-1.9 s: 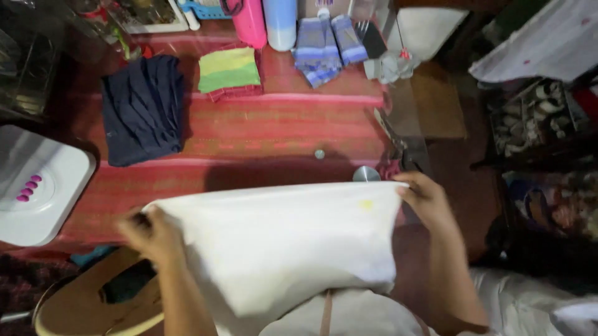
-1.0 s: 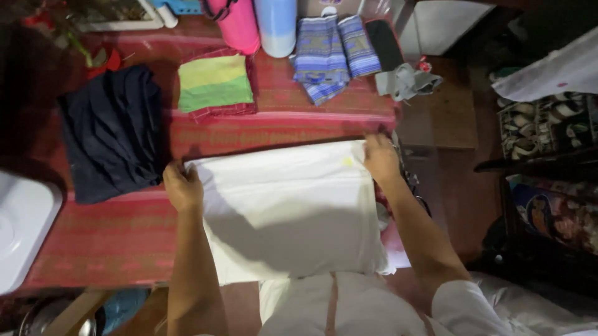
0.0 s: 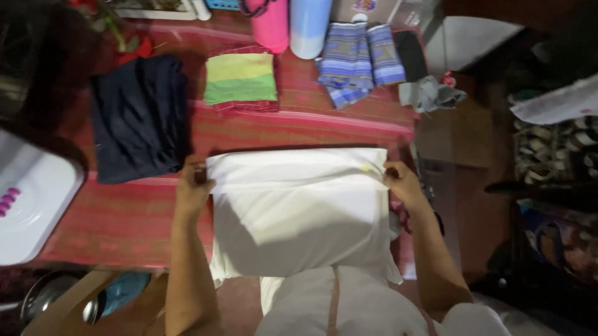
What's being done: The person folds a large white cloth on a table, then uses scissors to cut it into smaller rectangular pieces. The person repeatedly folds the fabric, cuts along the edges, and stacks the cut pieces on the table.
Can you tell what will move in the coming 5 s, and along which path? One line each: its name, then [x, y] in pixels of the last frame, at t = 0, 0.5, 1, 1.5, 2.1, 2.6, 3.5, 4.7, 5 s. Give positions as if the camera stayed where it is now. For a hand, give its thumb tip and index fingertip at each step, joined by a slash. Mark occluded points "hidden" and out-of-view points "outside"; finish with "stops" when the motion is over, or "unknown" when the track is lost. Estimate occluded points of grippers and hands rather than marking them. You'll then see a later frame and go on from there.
left hand: [212, 181]/[203, 167] [216, 183]/[217, 158] [214, 180]/[207, 154] [212, 168]/[204, 147] [209, 166]/[207, 146] [282, 167]/[283, 153] [208, 149]/[196, 149] [274, 155]/[266, 134] [224, 152]/[208, 135]
right hand: [383, 178]/[383, 166] [386, 178]/[379, 164] [389, 172]/[390, 145] [383, 168]/[381, 142] [381, 170]/[383, 145] [331, 166]/[331, 147] [333, 160]/[335, 136] [337, 161]/[344, 135] [337, 160]/[344, 137]

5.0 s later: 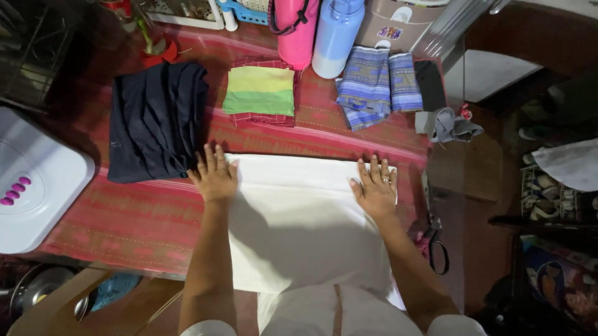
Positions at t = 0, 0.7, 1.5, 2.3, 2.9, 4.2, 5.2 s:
large white cloth: [305, 224] [302, 227] [304, 232] [305, 228] [292, 231] [293, 227] [308, 232]
left hand: [239, 164]/[225, 145] [284, 175]/[274, 153] [318, 182]/[321, 173] [274, 177]/[271, 158] [350, 184]/[353, 181] [370, 173]/[369, 172] [217, 167]/[214, 163]
right hand: [350, 183]/[359, 160] [343, 184]/[350, 160] [342, 186]/[341, 176] [359, 184]/[360, 168] [392, 177]/[397, 177] [393, 180]/[393, 168] [349, 192]/[357, 170]

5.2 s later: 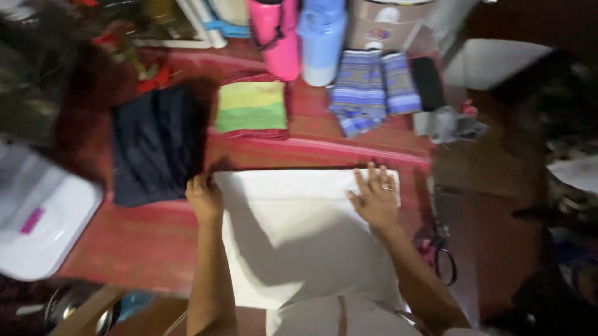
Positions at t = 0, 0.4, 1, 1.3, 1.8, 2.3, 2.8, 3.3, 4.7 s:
large white cloth: [306, 238] [307, 235] [304, 235] [303, 234] [303, 233] [307, 234] [305, 238] [312, 249] [333, 255]
scissors with pink and black handles: [439, 233] [439, 233] [439, 233] [439, 233] [439, 233] [439, 233] [439, 233] [439, 233] [469, 199]
left hand: [214, 178]/[209, 175] [221, 179]/[212, 169] [223, 184]/[224, 170] [214, 188]/[217, 170] [217, 184]/[217, 171] [327, 187]/[321, 166] [248, 196]/[228, 183] [283, 236]/[261, 217] [421, 285]/[411, 278]
right hand: [347, 194]/[353, 171] [347, 192]/[355, 167] [346, 193]/[354, 168] [348, 193]/[357, 167] [349, 189]/[362, 164] [351, 186]/[359, 163] [351, 191]/[358, 167] [368, 221]/[378, 197] [482, 223]/[495, 204]

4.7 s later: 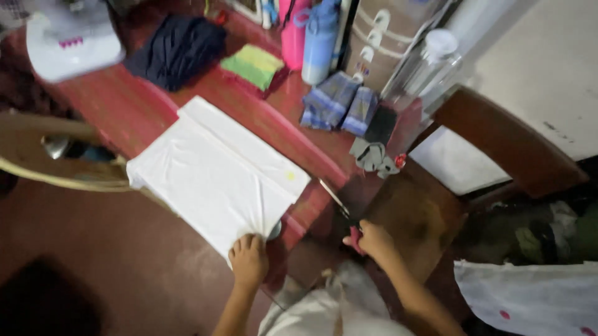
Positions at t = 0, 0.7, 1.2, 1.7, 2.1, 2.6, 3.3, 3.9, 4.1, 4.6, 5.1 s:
large white cloth: [217, 175] [233, 183] [233, 179] [232, 179] [233, 178] [233, 177] [233, 178] [232, 179] [232, 178] [236, 179] [236, 182]
scissors with pink and black handles: [346, 215] [357, 209] [358, 204] [352, 202] [351, 202] [344, 200] [341, 198] [340, 197] [341, 197] [342, 196] [331, 187]
left hand: [264, 246]/[262, 237] [312, 192]/[307, 188] [308, 188]/[306, 189] [310, 186]/[307, 186] [309, 186]/[306, 184] [310, 186]/[308, 184] [314, 186]/[310, 185] [312, 187]/[311, 185] [312, 186]/[311, 185] [314, 184]/[311, 179] [313, 185]/[308, 180]
right hand: [343, 239]/[363, 233] [377, 211]/[379, 226] [381, 204]/[383, 223] [372, 197]/[372, 221] [374, 197]/[372, 221] [366, 195]/[364, 219] [358, 194]/[356, 218] [356, 190]/[354, 216] [355, 192]/[356, 215] [354, 199]/[364, 212] [347, 182]/[347, 207]

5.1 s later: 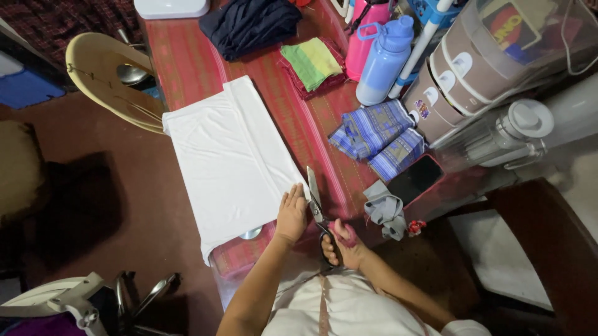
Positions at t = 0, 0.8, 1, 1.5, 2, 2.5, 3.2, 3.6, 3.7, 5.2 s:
scissors with pink and black handles: [319, 215] [317, 215] [314, 216] [309, 207] [313, 204] [313, 201] [310, 190] [308, 192] [310, 195] [306, 187]
left hand: [307, 203]/[305, 195] [301, 200]/[301, 189] [299, 204]/[300, 198] [301, 207]/[298, 203] [303, 206]/[301, 205] [303, 207]/[302, 204] [301, 206]/[301, 203] [296, 196]/[296, 200] [298, 197]/[300, 193] [288, 168]/[275, 148]
right hand: [338, 217]/[327, 241] [337, 221]/[326, 243] [333, 224]/[327, 244] [328, 212]/[316, 233] [327, 211]/[328, 229] [337, 202]/[324, 228] [332, 192]/[322, 215] [330, 198]/[317, 221] [333, 201]/[318, 223] [326, 190]/[318, 210]

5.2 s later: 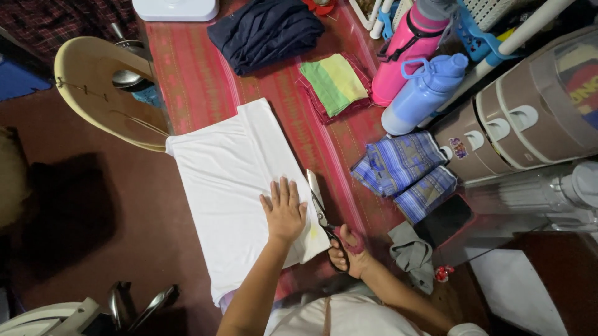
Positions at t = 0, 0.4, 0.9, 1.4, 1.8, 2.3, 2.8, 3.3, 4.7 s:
large white cloth: [245, 198] [244, 198] [244, 198] [244, 200] [246, 198] [260, 219] stops
scissors with pink and black handles: [322, 219] [322, 219] [313, 202] [313, 204] [316, 205] [333, 234] [332, 230] [329, 221] [322, 205]
left hand: [306, 201]/[292, 179] [305, 201]/[292, 179] [304, 202]/[292, 180] [304, 212]/[294, 189] [309, 260]/[308, 248] [326, 280]/[328, 268] [317, 213]/[304, 188] [318, 213]/[305, 188] [301, 177]/[291, 154]
right hand: [345, 224]/[335, 245] [331, 229]/[338, 244] [335, 206]/[323, 229] [327, 209]/[327, 227] [324, 212]/[329, 229] [343, 239]/[345, 256] [349, 240]/[344, 259] [353, 227]/[344, 250] [340, 210]/[336, 230]

